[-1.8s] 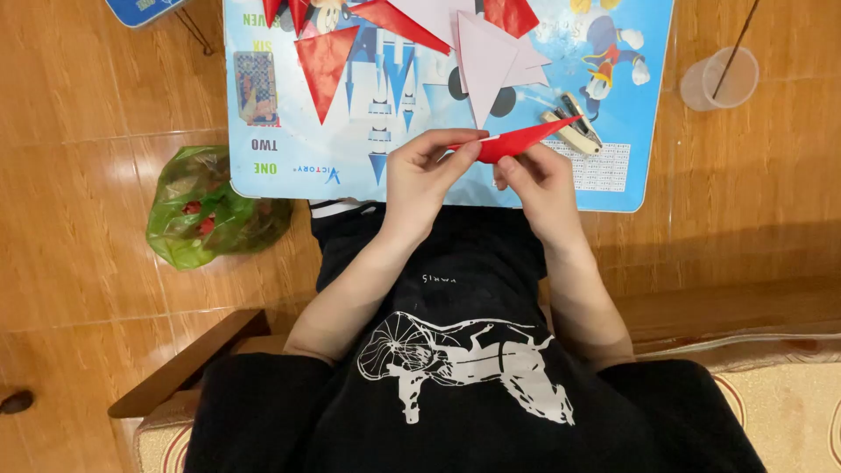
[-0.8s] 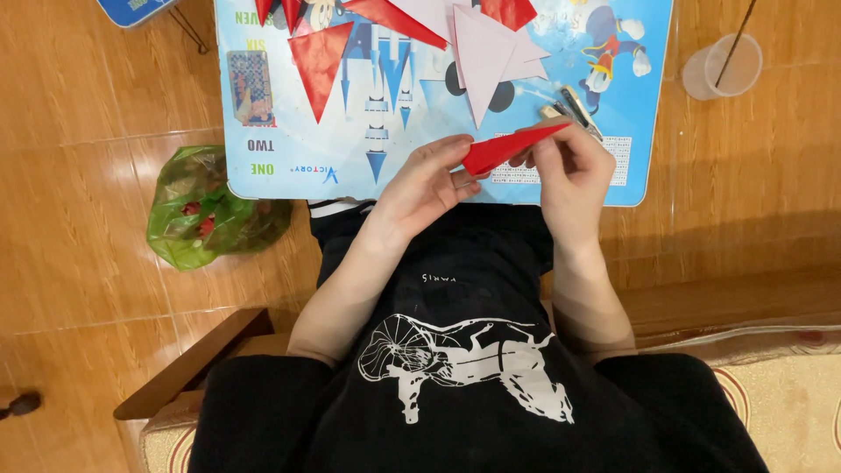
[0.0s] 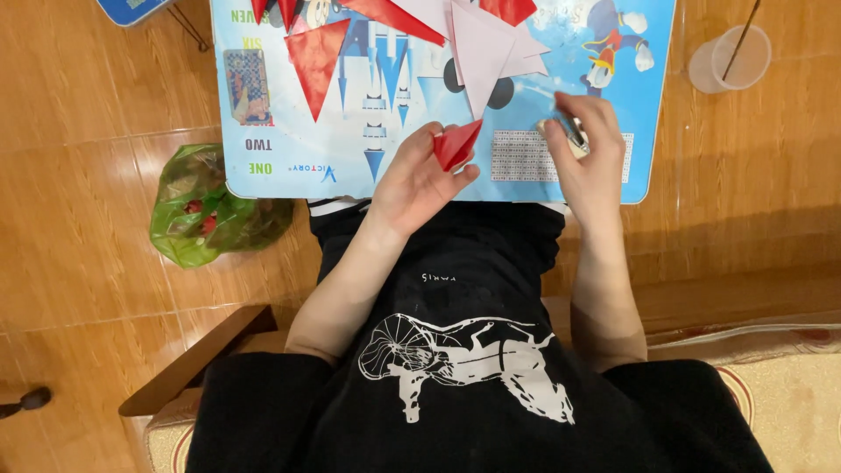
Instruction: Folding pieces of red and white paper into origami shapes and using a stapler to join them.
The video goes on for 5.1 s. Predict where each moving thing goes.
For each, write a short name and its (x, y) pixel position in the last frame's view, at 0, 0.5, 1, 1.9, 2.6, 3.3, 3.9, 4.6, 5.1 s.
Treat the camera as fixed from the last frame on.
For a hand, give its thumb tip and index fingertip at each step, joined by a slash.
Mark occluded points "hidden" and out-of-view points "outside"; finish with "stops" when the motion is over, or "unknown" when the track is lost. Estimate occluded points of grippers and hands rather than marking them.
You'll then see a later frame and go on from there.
narrow folded red paper cone: (456, 145) (503, 151) (515, 179) (495, 148) (472, 117) (508, 141) (524, 148) (481, 119) (517, 134)
cream stapler: (568, 134) (551, 132) (551, 132) (551, 132) (529, 145) (488, 171) (505, 170) (542, 136) (516, 136)
left hand: (423, 134)/(438, 135) (457, 155)/(459, 146) (469, 176)/(473, 152) (450, 152)/(450, 133) (424, 124)/(433, 110) (464, 150)/(465, 133) (448, 148)/(459, 129) (454, 158)/(450, 126) (475, 167)/(474, 130)
right hand: (549, 125)/(559, 96) (486, 182)/(478, 154) (485, 180)/(502, 165) (524, 169)/(525, 151) (520, 156)/(530, 127) (484, 191)/(487, 137) (496, 184)/(506, 150) (532, 150)/(555, 108) (477, 191)/(484, 166)

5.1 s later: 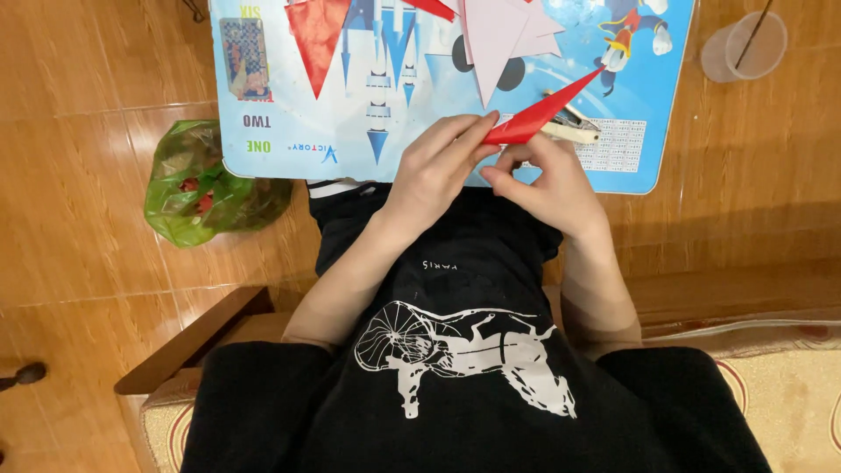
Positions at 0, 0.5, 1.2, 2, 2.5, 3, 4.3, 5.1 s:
narrow folded red paper cone: (536, 116) (522, 131) (517, 132) (435, 107) outside hidden hidden hidden
red paper sheet with white back: (493, 39) (493, 39) (493, 39) (493, 39) (493, 39) (493, 39) (546, 3) (554, 76)
glossy red paper triangle: (317, 37) (317, 37) (317, 37) (317, 37) (317, 37) (317, 37) (457, 21) (438, 18)
left hand: (489, 151)/(491, 111) (493, 168)/(512, 143) (498, 178)/(509, 116) (433, 113)/(437, 95) outside unknown
right hand: (489, 175)/(497, 149) (493, 166)/(500, 155) (547, 103)/(547, 102) (563, 96)/(557, 97) (553, 118)/(545, 118) (545, 122)/(539, 119) (575, 51)/(581, 46) (609, 88)/(591, 99)

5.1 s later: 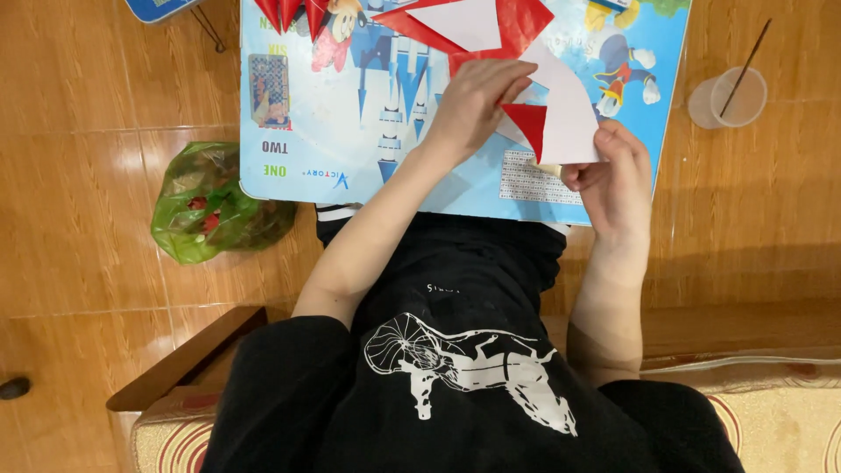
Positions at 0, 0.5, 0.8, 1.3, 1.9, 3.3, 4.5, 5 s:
red paper sheet with white back: (559, 118) (579, 127) (576, 119) (582, 121) (570, 84) (532, 105) (542, 103) (540, 130)
glossy red paper triangle: (470, 62) (499, 85) stops
pile of red and white folded papers: (449, 26) (446, 22) (459, 30) (475, 33) (476, 40) stops
left hand: (520, 94)/(531, 67) (520, 65)/(522, 24) (528, 123)/(536, 67) (483, 30)/outside (551, 129)/(515, 62) (522, 121)/(519, 99) (517, 145)/(534, 102) (511, 149)/(518, 118)
right hand: (606, 132)/(589, 140) (626, 151)/(613, 153) (617, 148)/(607, 148) (622, 149)/(612, 150) (572, 136)/(585, 143) (561, 145)/(588, 135) (585, 154)/(609, 104) (599, 152)/(642, 107)

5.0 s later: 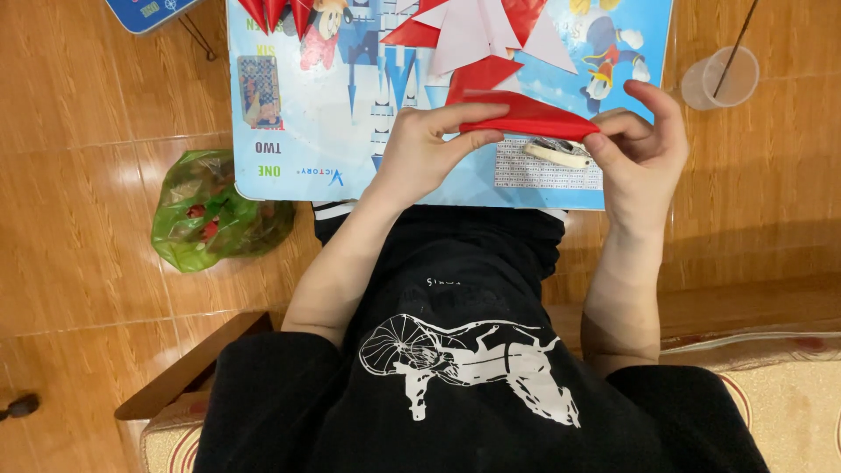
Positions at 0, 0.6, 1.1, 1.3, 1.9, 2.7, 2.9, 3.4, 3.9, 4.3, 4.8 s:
red paper sheet with white back: (526, 118) (522, 143) (531, 151) (547, 128) (546, 129) (548, 129) (548, 135) (533, 144) (508, 162) (484, 164) (463, 146)
left hand: (498, 139)/(503, 107) (511, 144)/(506, 130) (510, 142)/(510, 123) (512, 139)/(506, 110) (505, 124)/(502, 134) (507, 122)/(503, 137) (503, 121)/(502, 130) (500, 145)/(490, 75) (520, 154)/(515, 143) (477, 143)/(472, 139) (441, 124)/(434, 121)
right hand: (588, 138)/(629, 89) (537, 153)/(548, 129) (551, 133)/(553, 115) (571, 111)/(571, 110) (575, 114)/(576, 113) (576, 114)/(579, 113) (583, 111)/(582, 110) (561, 129)/(570, 129) (524, 156)/(537, 150) (511, 167)/(516, 158) (525, 176)/(530, 166)

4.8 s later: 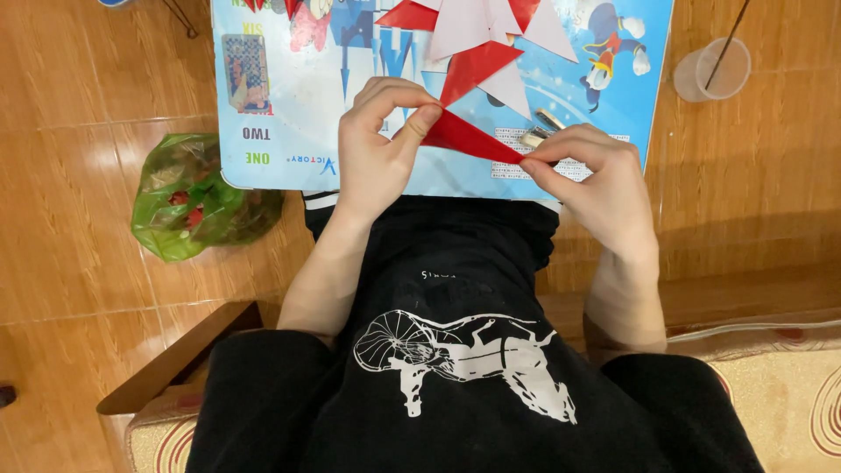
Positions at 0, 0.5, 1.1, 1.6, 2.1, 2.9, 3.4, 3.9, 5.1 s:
red paper sheet with white back: (463, 135) (480, 129) (417, 134) (413, 140) (424, 164) (439, 140) (443, 134) (452, 131) (462, 129)
left hand: (441, 112)/(433, 109) (398, 94)/(402, 94) (468, 209)/(462, 158) (456, 208)/(449, 160) (431, 207)/(439, 184) (431, 174)/(448, 157) (456, 159)/(451, 151) (460, 145)/(456, 137) (461, 128)/(457, 121)
right hand: (527, 167)/(532, 157) (546, 164)/(550, 162) (487, 180)/(473, 158) (465, 199)/(458, 166) (469, 199)/(462, 171) (478, 177)/(475, 159) (478, 163)/(477, 148) (488, 178)/(481, 147) (489, 168)/(486, 132)

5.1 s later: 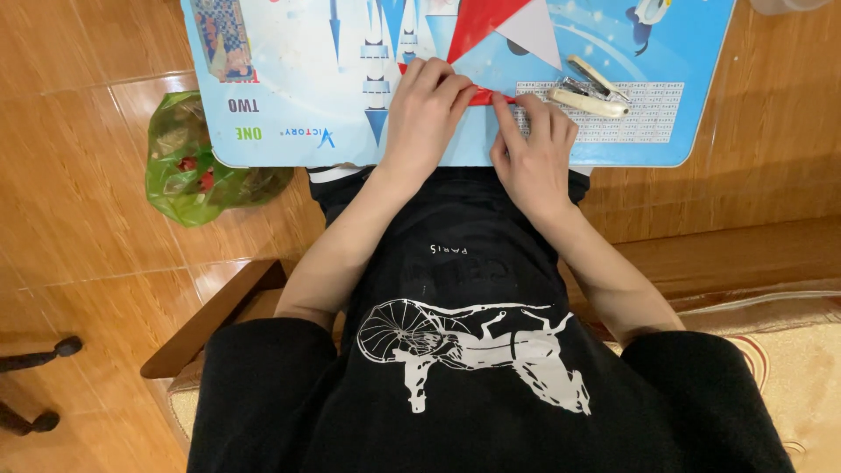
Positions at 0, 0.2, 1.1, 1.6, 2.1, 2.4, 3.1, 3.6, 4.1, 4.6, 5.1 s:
red paper sheet with white back: (473, 92) (472, 92) (471, 93) (469, 95) (470, 94) (446, 105) (447, 105) (449, 115) (448, 114) (443, 113) (441, 114)
left hand: (471, 91)/(466, 83) (471, 91)/(466, 82) (466, 89)/(462, 81) (463, 90)/(461, 82) (462, 92)/(464, 77) (464, 121)/(471, 85) (479, 159)/(469, 110) (426, 145)/(428, 113) (437, 152)/(430, 116) (467, 168)/(467, 110) (466, 171)/(463, 112)
right hand: (506, 135)/(501, 95) (507, 137)/(510, 97) (505, 137)/(506, 97) (505, 137)/(508, 99) (518, 136)/(514, 103) (516, 137)/(516, 102) (492, 158)/(485, 108) (486, 166)/(473, 114) (466, 161)/(470, 115) (479, 160)/(476, 120) (488, 159)/(506, 109)

